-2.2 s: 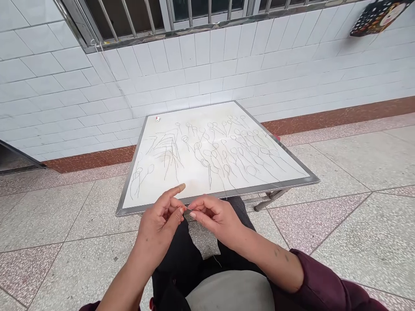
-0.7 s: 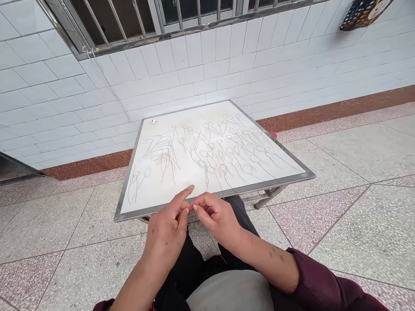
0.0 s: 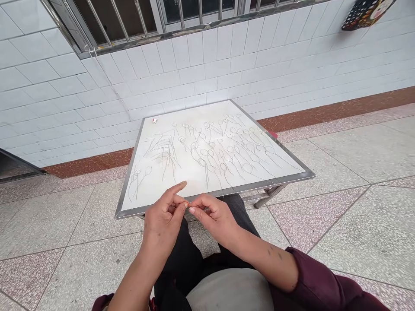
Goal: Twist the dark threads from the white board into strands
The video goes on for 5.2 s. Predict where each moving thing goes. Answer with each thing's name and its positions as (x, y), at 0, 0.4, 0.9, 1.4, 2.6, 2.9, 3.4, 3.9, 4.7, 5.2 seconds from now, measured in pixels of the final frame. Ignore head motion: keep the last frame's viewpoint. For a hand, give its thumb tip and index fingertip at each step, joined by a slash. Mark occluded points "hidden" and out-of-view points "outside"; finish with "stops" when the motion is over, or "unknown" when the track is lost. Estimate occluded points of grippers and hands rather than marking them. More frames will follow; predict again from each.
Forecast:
thin dark wire thread: (189, 206) (187, 205) (186, 206) (185, 204) (187, 209) (184, 207) (182, 208) (179, 210) (184, 214) (182, 213)
left hand: (186, 202)/(185, 185) (185, 199)/(182, 182) (186, 199)/(185, 183) (183, 195)/(182, 180) (185, 204)/(179, 189) (182, 202)/(172, 189) (180, 202)/(170, 190) (177, 203)/(166, 192) (183, 209)/(171, 195) (181, 208)/(168, 192)
right hand: (191, 209)/(190, 213) (191, 209)/(189, 212) (190, 211)/(188, 216) (190, 210)/(185, 211) (189, 214)/(188, 218) (187, 215)/(186, 215) (188, 207)/(186, 212) (187, 219)/(178, 222) (183, 217)/(184, 222) (182, 217)/(186, 219)

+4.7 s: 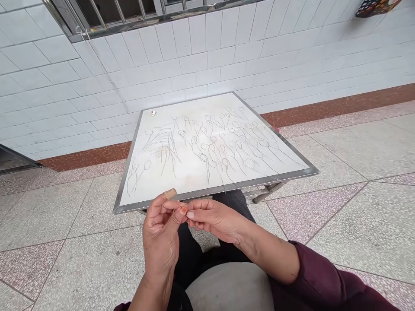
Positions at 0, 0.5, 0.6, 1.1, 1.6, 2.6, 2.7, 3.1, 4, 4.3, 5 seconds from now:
thin dark wire thread: (185, 213) (184, 211) (184, 211) (182, 212) (179, 212) (181, 214) (181, 215) (181, 220) (188, 210) (191, 204) (204, 189)
left hand: (185, 207)/(172, 192) (183, 206)/(169, 189) (182, 206)/(169, 190) (179, 206)/(167, 193) (172, 203)/(159, 190) (175, 204)/(162, 192) (172, 203)/(160, 191) (167, 202)/(153, 191) (194, 211)/(175, 187) (199, 210)/(181, 188) (215, 227)/(204, 202)
right hand: (184, 215)/(185, 221) (184, 216)/(187, 218) (184, 216)/(187, 219) (183, 218)/(187, 220) (184, 219)/(181, 223) (185, 223)/(186, 225) (185, 224)/(186, 227) (187, 230)/(192, 233) (184, 206)/(184, 206) (186, 200)/(191, 203) (201, 180)/(203, 185)

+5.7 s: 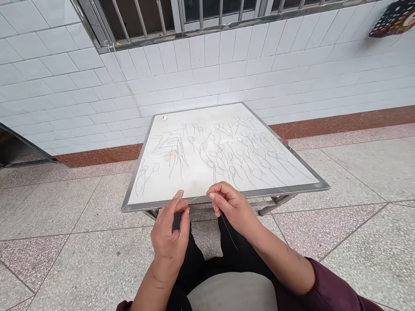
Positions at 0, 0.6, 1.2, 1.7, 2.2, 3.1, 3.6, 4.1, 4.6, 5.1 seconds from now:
thin dark wire thread: (208, 195) (207, 196) (202, 203) (202, 203) (206, 196) (203, 207) (204, 208) (204, 209) (220, 189) (212, 197)
left hand: (185, 210)/(180, 192) (181, 212)/(178, 193) (175, 207)/(173, 191) (175, 208)/(184, 189) (172, 202)/(161, 188) (186, 213)/(185, 193) (189, 219)/(188, 197) (185, 220)/(182, 196) (158, 214)/(152, 194) (223, 232)/(226, 229)
right hand: (210, 194)/(209, 197) (210, 196)/(207, 198) (205, 201)/(203, 206) (206, 202)/(203, 208) (208, 195)/(206, 198) (208, 203)/(205, 208) (208, 205)/(204, 210) (207, 204)/(203, 211) (219, 190)/(217, 195) (209, 191)/(208, 194)

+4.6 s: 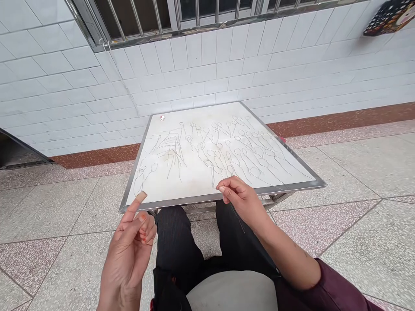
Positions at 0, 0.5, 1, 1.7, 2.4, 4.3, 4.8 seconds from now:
thin dark wire thread: (218, 188) (210, 197) (212, 199) (216, 187) (212, 190) (179, 159) (178, 157)
left hand: (156, 215)/(150, 195) (221, 232)/(225, 229) (219, 234)/(226, 235) (221, 239)/(225, 255) (212, 214)/(200, 195) (179, 219)/(178, 214) (170, 215)/(169, 214)
right hand: (217, 190)/(215, 195) (207, 191)/(206, 194) (211, 193)/(205, 194) (216, 188)/(213, 189) (216, 191)/(210, 190) (178, 156)/(179, 156) (178, 154)/(179, 152)

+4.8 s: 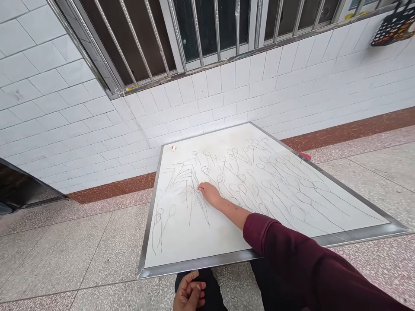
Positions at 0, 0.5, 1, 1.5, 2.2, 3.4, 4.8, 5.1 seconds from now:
thin dark wire thread: (167, 223) (167, 223) (167, 223) (167, 226) (169, 229) (230, 297) (242, 302) (248, 302)
left hand: (200, 281)/(198, 275) (201, 288)/(204, 283) (197, 302)/(203, 306) (194, 301)/(201, 307) (196, 305)/(201, 307) (214, 278)/(203, 255) (242, 309)/(229, 267) outside/(226, 264)
right hand: (197, 190)/(198, 187) (208, 223)/(203, 224) (184, 230)/(181, 232) (170, 226)/(169, 220) (177, 229)/(175, 225) (231, 290)/(226, 281) (241, 279)/(230, 271) (255, 280)/(241, 282)

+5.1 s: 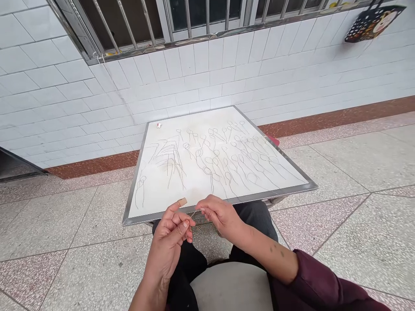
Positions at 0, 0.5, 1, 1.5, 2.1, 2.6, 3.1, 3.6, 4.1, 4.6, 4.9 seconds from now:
thin dark wire thread: (193, 213) (194, 217) (200, 210) (201, 214) (196, 214) (198, 219) (197, 228) (201, 228) (199, 215) (203, 209) (204, 207)
left hand: (191, 220)/(187, 201) (188, 224)/(190, 206) (182, 204)/(184, 192) (196, 216)/(196, 196) (189, 210)/(191, 196) (198, 216)/(197, 198) (195, 224)/(197, 204) (200, 222)/(201, 203) (198, 215)/(198, 197) (197, 209)/(202, 192) (197, 208)/(203, 191)
right hand: (204, 208)/(195, 211) (208, 207)/(199, 212) (214, 202)/(206, 204) (214, 206)/(206, 208) (207, 212)/(200, 211) (205, 220)/(200, 217) (207, 227)/(204, 228) (204, 226)/(203, 229) (203, 221)/(200, 218) (207, 214)/(205, 213) (207, 212)/(205, 212)

